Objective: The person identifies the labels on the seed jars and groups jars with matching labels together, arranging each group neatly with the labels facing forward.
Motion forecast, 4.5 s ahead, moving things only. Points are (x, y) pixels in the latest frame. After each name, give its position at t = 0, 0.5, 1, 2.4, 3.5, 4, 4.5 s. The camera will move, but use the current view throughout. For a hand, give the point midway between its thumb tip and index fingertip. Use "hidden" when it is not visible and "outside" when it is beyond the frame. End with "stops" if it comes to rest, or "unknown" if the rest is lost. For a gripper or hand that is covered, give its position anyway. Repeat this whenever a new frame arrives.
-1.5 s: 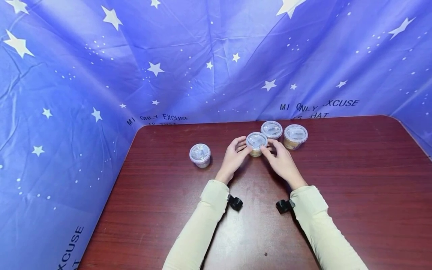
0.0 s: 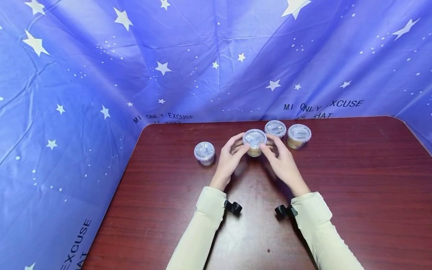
seed jar with yellow label: (254, 143) (250, 146) (248, 153) (248, 160) stops
left hand: (250, 139) (246, 143) (242, 148) (243, 152) (247, 153) stops
right hand: (266, 140) (263, 143) (261, 149) (262, 153) stops

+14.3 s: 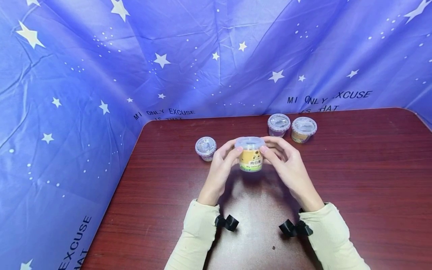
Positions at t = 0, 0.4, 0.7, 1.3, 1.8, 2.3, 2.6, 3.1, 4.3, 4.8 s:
seed jar with yellow label: (250, 154) (251, 155) (252, 155) (252, 155) (251, 156) (242, 155) (237, 157) (230, 160) (212, 170) (207, 170)
left hand: (247, 144) (247, 144) (247, 143) (248, 144) (247, 144) (239, 145) (234, 146) (227, 148) (211, 163) (207, 167)
right hand: (265, 144) (264, 145) (265, 145) (263, 145) (263, 146) (253, 148) (248, 149) (239, 152) (218, 167) (213, 172)

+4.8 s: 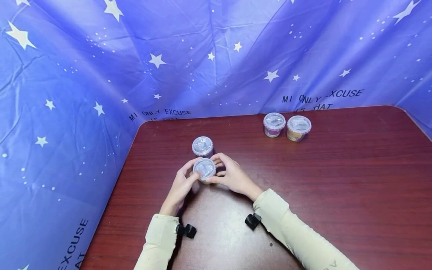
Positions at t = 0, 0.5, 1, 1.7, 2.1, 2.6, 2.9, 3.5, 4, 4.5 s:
left hand: (204, 167) (203, 166) (201, 164) (197, 153) (213, 154) (235, 154) (245, 153) (260, 147) (265, 142) (269, 136)
right hand: (210, 171) (209, 169) (211, 169) (226, 162) (239, 159) (254, 155) (262, 154) (274, 148) (282, 140) (283, 136)

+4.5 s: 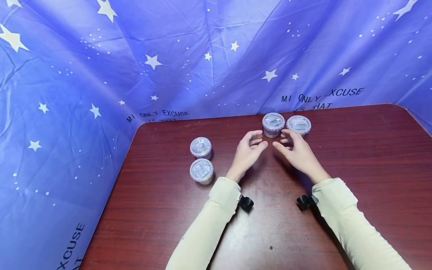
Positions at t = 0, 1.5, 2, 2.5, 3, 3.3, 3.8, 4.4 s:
seed jar with purple label: (273, 124) (271, 125) (271, 125) (269, 125) (270, 127) (269, 129) (267, 134) (260, 140)
left hand: (268, 137) (268, 122) (267, 123) (266, 123) (266, 123) (266, 126) (262, 130) (255, 135)
right hand: (282, 136) (282, 127) (282, 127) (282, 125) (282, 126) (282, 128) (280, 131) (276, 137)

